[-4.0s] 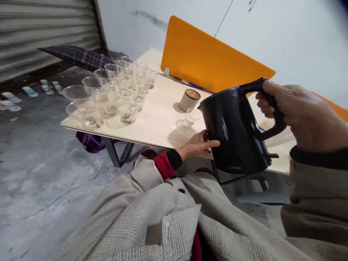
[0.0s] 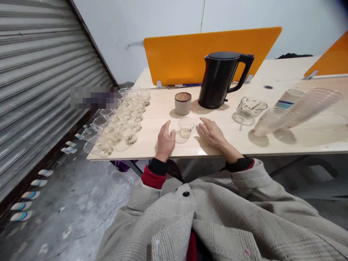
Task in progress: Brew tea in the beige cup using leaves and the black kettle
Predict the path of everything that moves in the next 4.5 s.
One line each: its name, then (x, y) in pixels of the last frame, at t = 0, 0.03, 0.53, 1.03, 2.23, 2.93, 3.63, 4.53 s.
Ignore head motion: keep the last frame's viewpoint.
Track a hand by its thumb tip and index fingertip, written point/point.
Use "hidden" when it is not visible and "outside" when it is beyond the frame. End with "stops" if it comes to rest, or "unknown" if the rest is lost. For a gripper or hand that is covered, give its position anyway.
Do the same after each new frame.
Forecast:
left hand: (173, 131)/(171, 119) (173, 131)/(171, 120) (177, 134)/(178, 126) stops

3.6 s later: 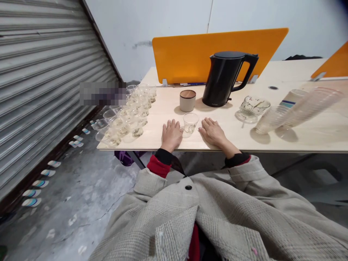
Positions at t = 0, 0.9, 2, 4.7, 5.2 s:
long thin gold spoon: hidden hidden hidden (261, 102) (221, 102)
right hand: (199, 128)/(201, 123) (200, 128)/(201, 123) (200, 128)/(201, 123) (272, 94)/(270, 95) (239, 96)/(231, 99)

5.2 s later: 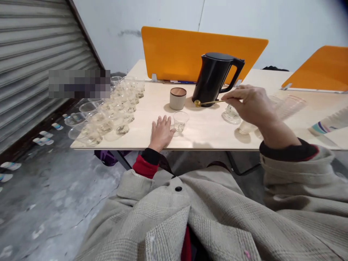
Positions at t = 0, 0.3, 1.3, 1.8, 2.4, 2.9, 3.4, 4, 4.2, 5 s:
long thin gold spoon: (211, 102) (189, 117) (187, 118) (234, 88) (237, 107) hidden hidden hidden hidden hidden
left hand: (174, 129)/(170, 118) (181, 131)/(173, 110) (182, 128)/(176, 111) (181, 130)/(173, 109) (180, 130)/(172, 110) (167, 128)/(168, 112) (169, 131)/(173, 120) stops
right hand: (228, 98)/(220, 100) (197, 109)/(195, 115) (193, 110)/(192, 115) (242, 82)/(235, 94) (243, 102)/(244, 101) (202, 116)/(203, 107) (188, 129)/(187, 121) (188, 126)/(187, 120) (187, 124)/(186, 121) (193, 110)/(188, 111)

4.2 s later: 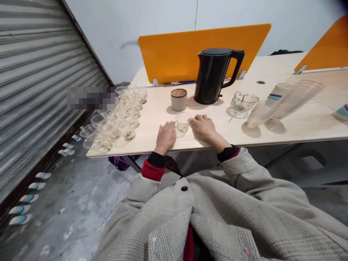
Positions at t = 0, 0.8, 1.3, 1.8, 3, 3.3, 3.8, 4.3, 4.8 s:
right hand: (191, 123)/(190, 121) (195, 109)/(191, 111) (186, 113)/(181, 111) (197, 127)/(197, 120) (193, 130)/(197, 121) stops

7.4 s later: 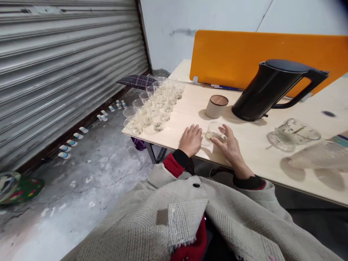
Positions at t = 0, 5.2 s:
clear plastic cup with tea: (214, 133) (191, 90)
right hand: (210, 136)/(221, 124) (189, 94)/(197, 85)

